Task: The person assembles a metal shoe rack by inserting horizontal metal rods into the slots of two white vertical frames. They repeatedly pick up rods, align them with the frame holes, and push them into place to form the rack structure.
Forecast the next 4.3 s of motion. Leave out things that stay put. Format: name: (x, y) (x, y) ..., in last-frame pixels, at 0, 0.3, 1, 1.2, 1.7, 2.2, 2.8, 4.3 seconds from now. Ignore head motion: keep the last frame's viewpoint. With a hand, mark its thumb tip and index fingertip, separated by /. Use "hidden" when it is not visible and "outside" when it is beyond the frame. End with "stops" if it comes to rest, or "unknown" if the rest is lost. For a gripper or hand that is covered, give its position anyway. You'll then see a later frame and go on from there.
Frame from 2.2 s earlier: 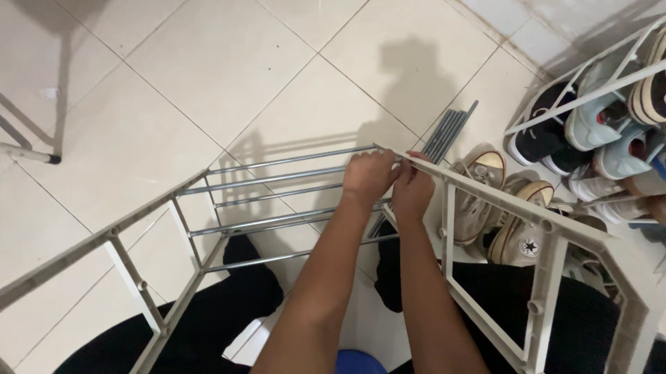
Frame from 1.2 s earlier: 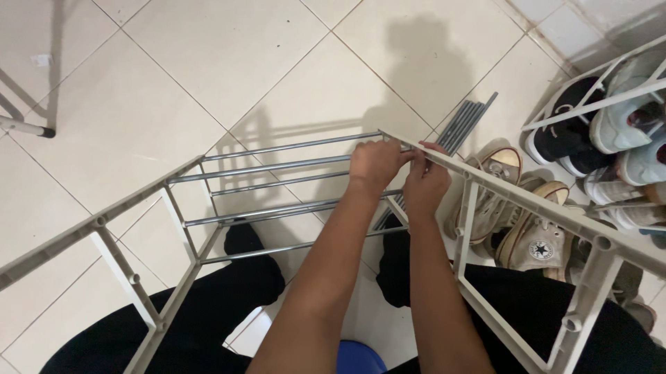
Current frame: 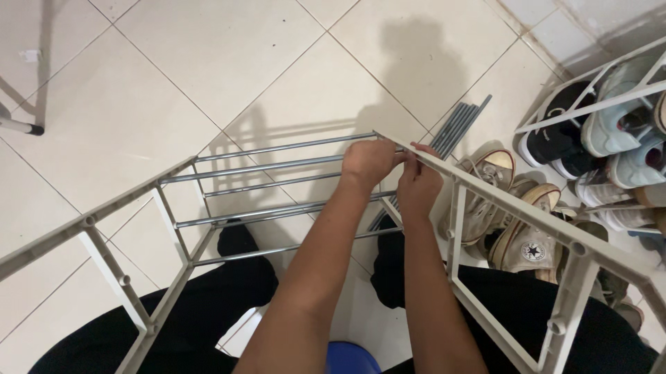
white shoe rack frame with metal rods: (302, 204) (303, 203) (289, 206) (287, 204) (285, 204) (278, 201) (263, 161) (263, 161)
left hand: (409, 156)/(383, 159) (391, 153)/(384, 148) (352, 160)/(328, 161) (351, 159)/(328, 161) (349, 157)/(329, 156) (333, 158)/(321, 144) (309, 186)/(306, 171) (385, 211)/(388, 208)
right hand: (412, 153)/(415, 147) (396, 141)/(413, 140) (387, 142)/(404, 143) (388, 141)/(401, 144) (384, 138)/(397, 142) (359, 165)/(403, 147) (350, 171)/(357, 141) (409, 220)/(421, 226)

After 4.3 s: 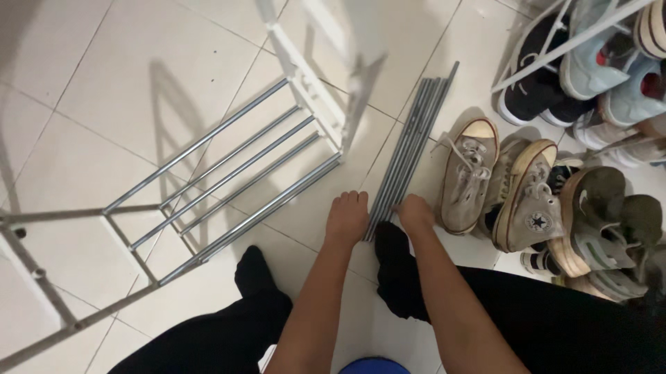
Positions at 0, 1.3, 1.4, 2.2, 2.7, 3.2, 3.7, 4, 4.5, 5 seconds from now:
white shoe rack frame with metal rods: (224, 182) (224, 182) (224, 182) (224, 182) (224, 182) (224, 182) (207, 183) stops
gray metal rod: (414, 156) (547, 40) (461, 48) (281, 218) (327, 222) (306, 210) (250, 217) (246, 216) (246, 217) (242, 205)
left hand: (360, 209)/(362, 204) (346, 245)/(336, 208) (307, 265)/(283, 224) (184, 292)/(162, 290) (205, 299)/(181, 290) (77, 348)/(65, 349) (91, 308)/(79, 317) (79, 320)/(76, 326) (81, 320)/(80, 327) (82, 317)/(81, 324)
right hand: (392, 209)/(406, 212) (424, 174)/(424, 164) (384, 211)/(382, 200) (379, 220)/(372, 199) (211, 299)/(193, 291) (204, 285)/(191, 264) (151, 289)/(148, 271) (149, 288)/(142, 270) (139, 296)/(124, 283) (139, 278)/(148, 265)

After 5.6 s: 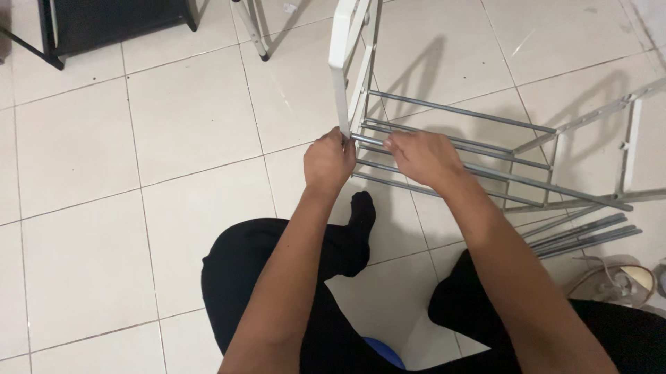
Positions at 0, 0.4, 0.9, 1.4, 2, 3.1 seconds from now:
right hand: (388, 145)/(394, 149) (374, 144)/(382, 142) (361, 140)/(376, 144) (354, 143)/(360, 138) (357, 147)/(369, 140) (357, 143)/(366, 140)

